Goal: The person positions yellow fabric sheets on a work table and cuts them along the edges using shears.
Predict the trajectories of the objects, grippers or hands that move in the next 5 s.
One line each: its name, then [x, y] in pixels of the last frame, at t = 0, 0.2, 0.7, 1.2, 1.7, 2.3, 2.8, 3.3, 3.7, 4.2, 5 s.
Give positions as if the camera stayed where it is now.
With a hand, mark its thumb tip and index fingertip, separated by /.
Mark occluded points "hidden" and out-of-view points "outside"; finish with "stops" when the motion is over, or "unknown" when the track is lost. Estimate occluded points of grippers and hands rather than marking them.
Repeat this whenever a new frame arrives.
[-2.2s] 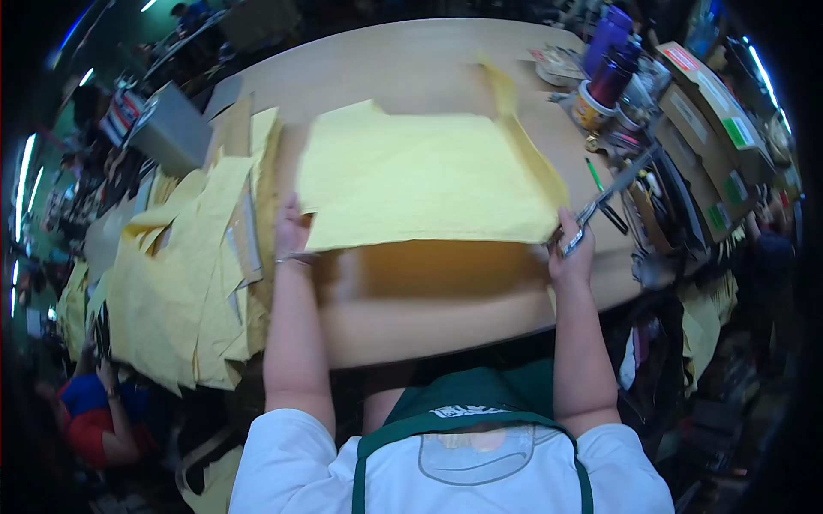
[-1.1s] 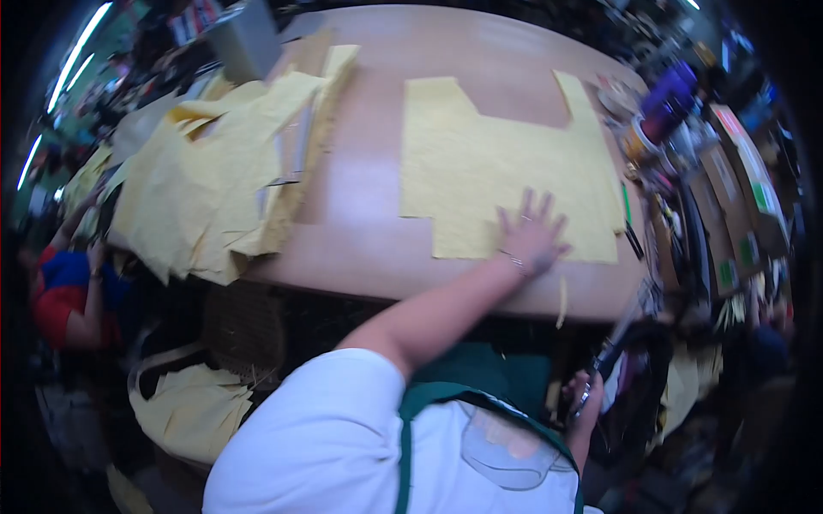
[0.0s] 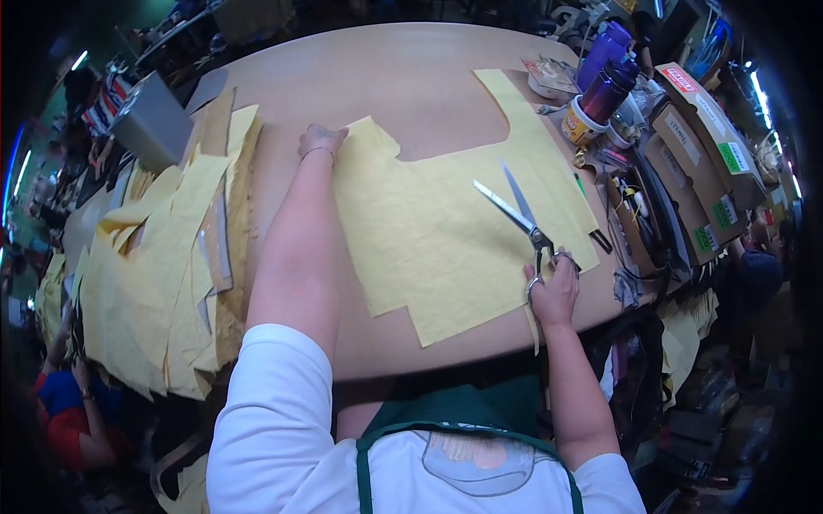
yellow bag-shaped fabric sheet: [457, 225] [460, 231] [455, 216] [463, 238] [457, 226] [454, 244] [450, 264] [450, 264] [449, 270] stops
large metal shears: [535, 234] [536, 237] [535, 235] [536, 236] [534, 236] [537, 237] [474, 427] [451, 413] [430, 395] stops
left hand: [345, 131]/[320, 134] [361, 137]/[341, 133] [331, 88]/[317, 73] [422, 236]/[405, 205] [383, 164]/[373, 145] unknown
right hand: [529, 271]/[556, 257] [530, 270]/[556, 256] [529, 271]/[556, 258] [530, 272]/[557, 264] [531, 272]/[555, 264] [531, 273]/[558, 268] [481, 474]/[476, 466] [480, 444]/[468, 451] [439, 433]/[452, 431] [433, 437]/[453, 432] [433, 440]/[452, 432]

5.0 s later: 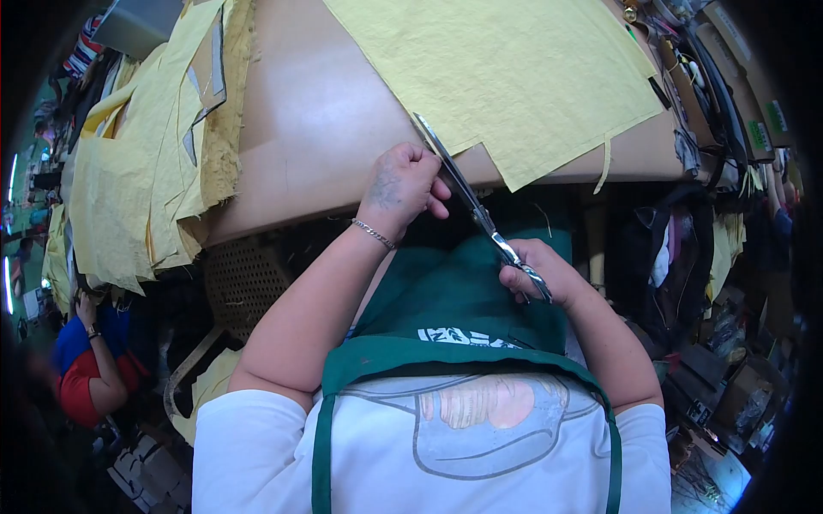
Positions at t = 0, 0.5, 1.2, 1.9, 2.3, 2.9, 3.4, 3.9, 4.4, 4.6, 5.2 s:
yellow bag-shaped fabric sheet: [502, 67] [501, 68] [497, 60] [498, 55] [495, 58] [487, 58] [484, 54] [481, 52] stops
large metal shears: [482, 215] [482, 215] [480, 216] [481, 216] [456, 188] [449, 183] [440, 166] [422, 141] [424, 144] [412, 128] [397, 112]
left hand: [436, 155]/[439, 166] [437, 154]/[441, 164] [434, 152]/[438, 169] [431, 152]/[434, 163] [427, 156]/[432, 167] [426, 157]/[432, 167] [426, 161]/[428, 171] [423, 161]/[425, 172] stops
right hand: [495, 277]/[512, 277] [493, 276]/[508, 282] [483, 274]/[509, 281] [484, 275]/[511, 280] [462, 241]/[490, 253] [454, 229]/[483, 251] [451, 207]/[478, 236] [429, 172]/[462, 214] [426, 177]/[458, 212] [420, 152]/[452, 198] [403, 134]/[435, 180]

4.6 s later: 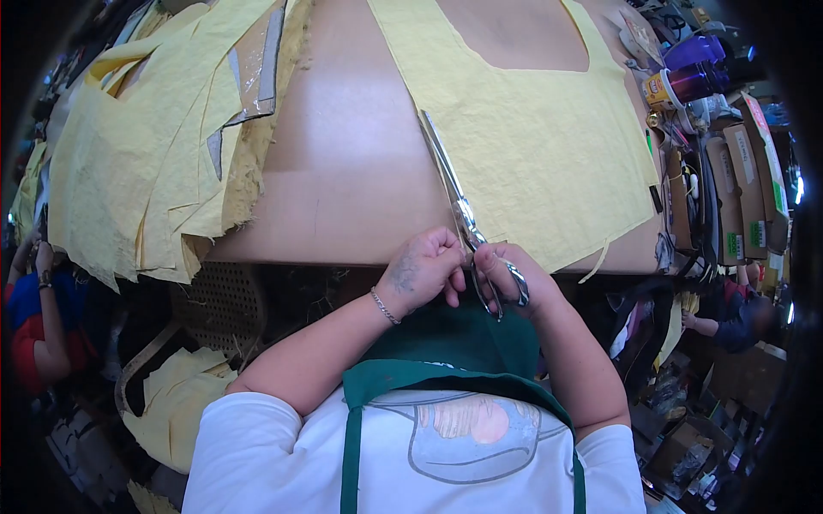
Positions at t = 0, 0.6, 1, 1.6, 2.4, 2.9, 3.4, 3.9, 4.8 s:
large metal shears: [464, 213] [457, 195] [459, 193] [446, 158] [438, 129] [436, 129] [425, 96] [425, 95] [408, 62]
right hand: [474, 245]/[480, 283] [465, 226]/[470, 265] [461, 220]/[475, 261] [452, 178]/[467, 228] [444, 140]/[459, 198] [434, 145]/[457, 197] [429, 99]/[450, 161] [421, 108]/[452, 158] [407, 62]/[436, 116]

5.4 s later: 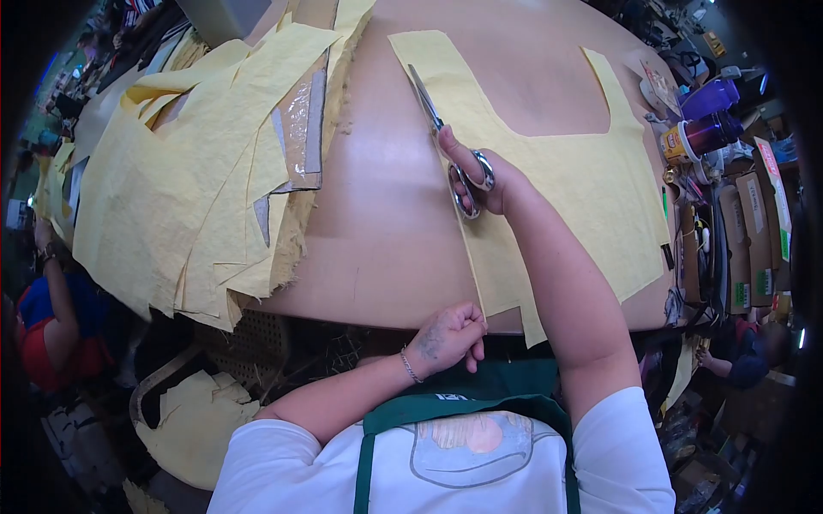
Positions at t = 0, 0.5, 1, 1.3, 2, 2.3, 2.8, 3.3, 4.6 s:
yellow bag-shaped fabric sheet: [550, 212] [548, 210] [550, 204] [549, 203] [547, 202] [548, 202] [546, 196] [562, 195] [580, 229]
large metal shears: [441, 131] [436, 125] [428, 96] [430, 99] [425, 83] [422, 76] [419, 67] [433, 67] [615, 372]
right hand: [439, 130]/[459, 180] [428, 125]/[453, 171] [425, 94]/[445, 142] [420, 98]/[446, 143] [413, 81]/[439, 123] [411, 71]/[438, 113] [406, 62]/[434, 98] [418, 60]/[436, 98] [591, 412]/[597, 406]

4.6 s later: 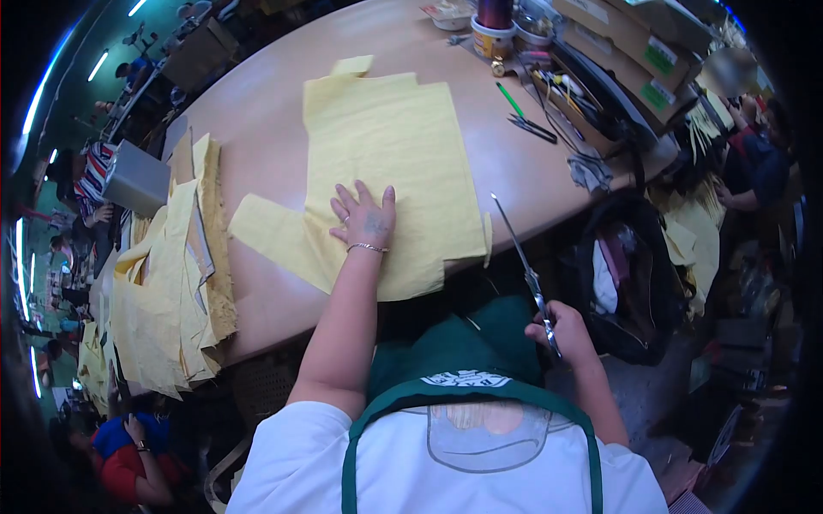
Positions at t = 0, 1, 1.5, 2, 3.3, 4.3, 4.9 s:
yellow bag-shaped fabric sheet: [379, 186] [414, 199] [414, 203] hidden hidden [422, 228] [422, 231]
large metal shears: [532, 280] [530, 322] [539, 318] [520, 300] [520, 291] [518, 282] [519, 290]
left hand: [392, 189]/[359, 178] [446, 275]/[462, 240] [453, 277]/[461, 243] unknown
right hand: [519, 335]/[544, 325] [522, 362]/[532, 365] [536, 361]/[538, 363] [518, 338]/[524, 345] [521, 325]/[522, 341] [517, 309]/[518, 332] [506, 315]/[520, 340]

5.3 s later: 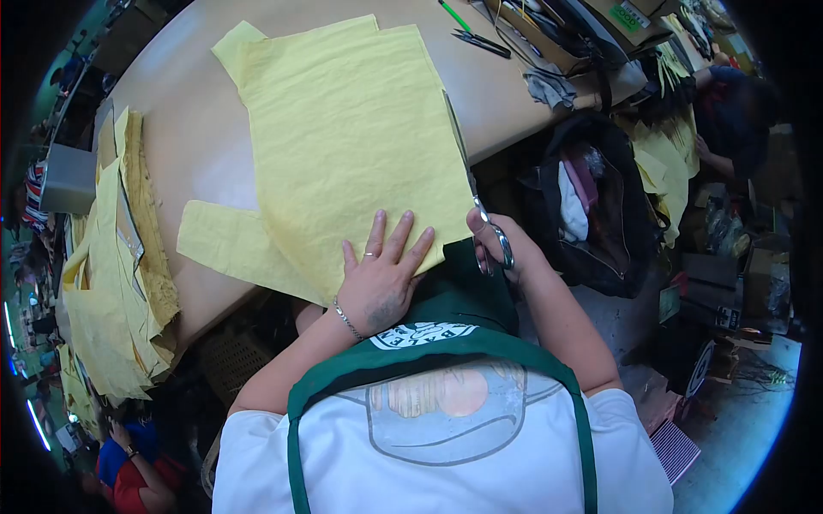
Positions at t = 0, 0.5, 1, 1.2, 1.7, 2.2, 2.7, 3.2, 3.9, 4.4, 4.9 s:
yellow bag-shaped fabric sheet: [354, 161] [351, 163] [349, 164] [349, 168] [350, 170] [352, 173] [352, 173] [353, 179] [355, 182] [349, 178] [344, 174]
large metal shears: [473, 189] [474, 193] [472, 183] [464, 163] [467, 176] [462, 146] [465, 155] [461, 123] [463, 123] [460, 114] [458, 103]
left hand: [414, 276]/[428, 232] [410, 282]/[426, 236] [406, 286]/[425, 242] [403, 294]/[425, 249] unknown
right hand: [469, 214]/[477, 247] [464, 224]/[483, 254] [469, 209]/[480, 244] [465, 183]/[472, 224] [460, 199]/[475, 234] [460, 159]/[462, 206] [454, 172]/[469, 213] [456, 130]/[456, 176] [452, 130]/[463, 175] [444, 120]/[465, 162] [445, 108]/[463, 146]

